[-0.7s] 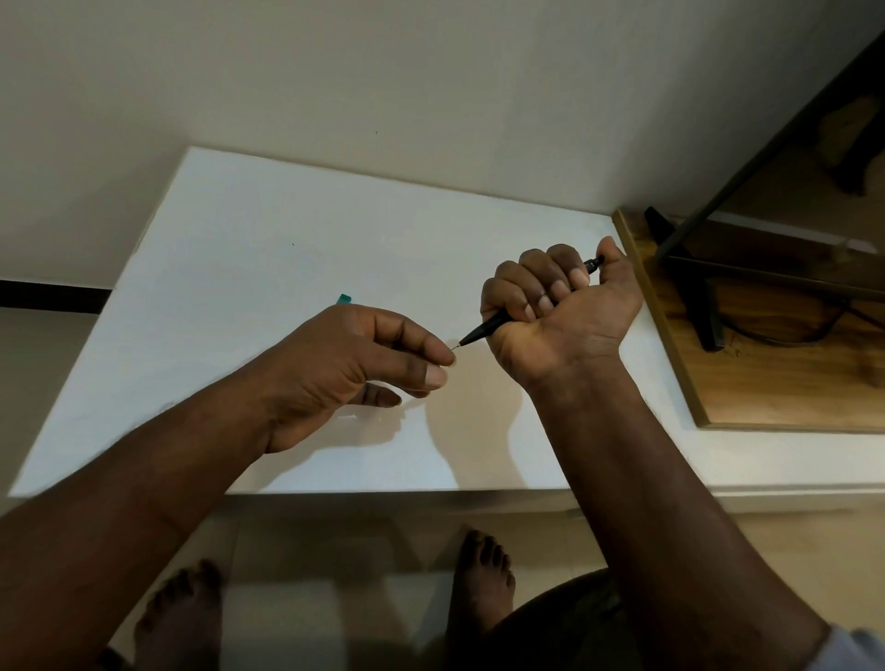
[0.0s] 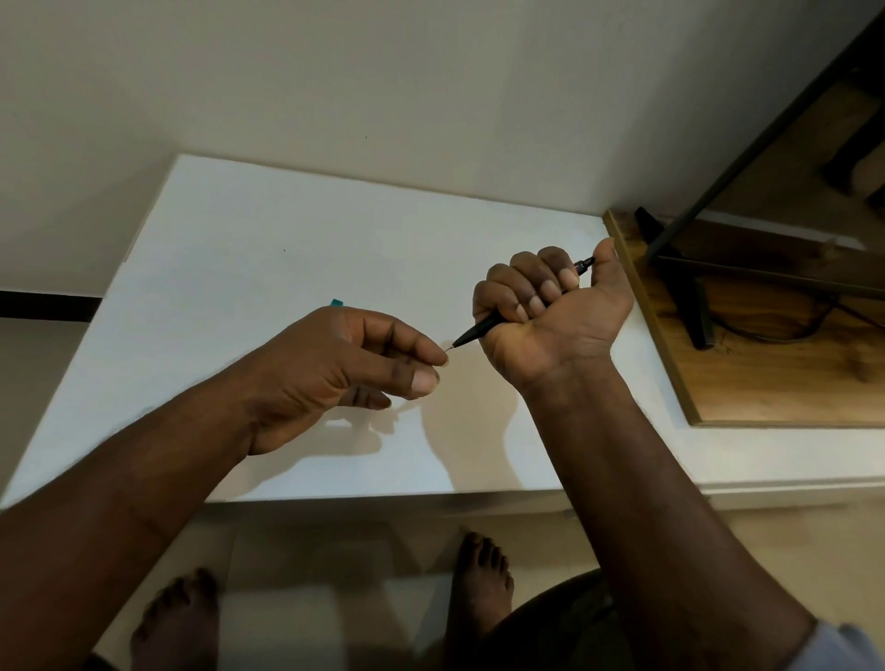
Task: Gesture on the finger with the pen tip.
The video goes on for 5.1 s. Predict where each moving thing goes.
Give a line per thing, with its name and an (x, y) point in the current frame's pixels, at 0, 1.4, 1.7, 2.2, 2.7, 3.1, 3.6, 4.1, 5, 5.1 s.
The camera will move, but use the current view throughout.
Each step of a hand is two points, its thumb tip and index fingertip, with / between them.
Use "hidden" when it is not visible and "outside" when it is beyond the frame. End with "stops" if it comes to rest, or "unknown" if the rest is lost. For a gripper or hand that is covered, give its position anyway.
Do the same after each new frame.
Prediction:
black mechanical pen: (523, 302) (525, 300) (525, 300) (524, 301) (521, 302) (517, 303) (507, 308) stops
left hand: (427, 391)/(440, 364) (434, 363)/(429, 357) (435, 362)/(430, 358) (436, 361)/(430, 357) (440, 362)/(431, 357) (438, 361)/(432, 358) (440, 358)/(434, 356) (443, 361)/(433, 358) (443, 351)/(407, 360) (444, 350)/(406, 363)
right hand: (594, 241)/(561, 288) (571, 251)/(570, 285) (570, 251)/(568, 286) (572, 251)/(568, 286) (568, 251)/(564, 286) (567, 252)/(561, 289) (556, 252)/(550, 292) (553, 253)/(547, 292) (584, 236)/(542, 296) (588, 239)/(543, 296)

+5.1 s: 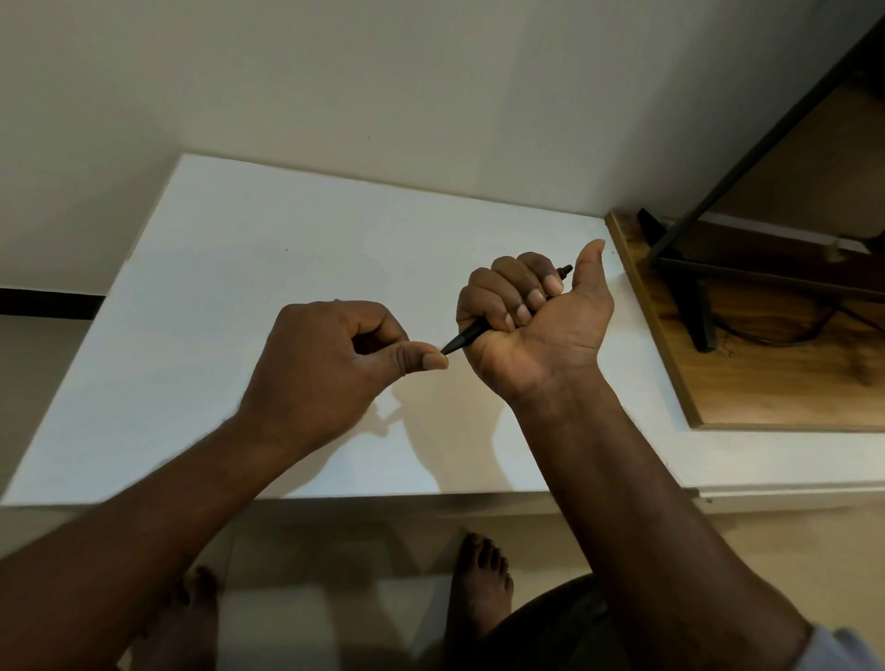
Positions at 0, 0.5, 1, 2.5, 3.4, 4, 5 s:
black mechanical pen: (506, 309) (516, 306) (506, 317) (392, 316) (419, 338) stops
small teal plastic case: hidden hidden (317, 315) (317, 315) (335, 337) (333, 338) (342, 334)
left hand: (445, 350)/(407, 363) (448, 357)/(421, 362) (443, 355)/(420, 369) (323, 286)/(325, 270) (374, 339)/(346, 286) (373, 358)/(353, 284) (374, 365)/(353, 278)
right hand: (590, 241)/(544, 298) (602, 243)/(552, 293) (589, 245)/(540, 299) (397, 333)/(400, 332) (413, 340)/(428, 341) (405, 347)/(427, 332) (398, 331)/(434, 311)

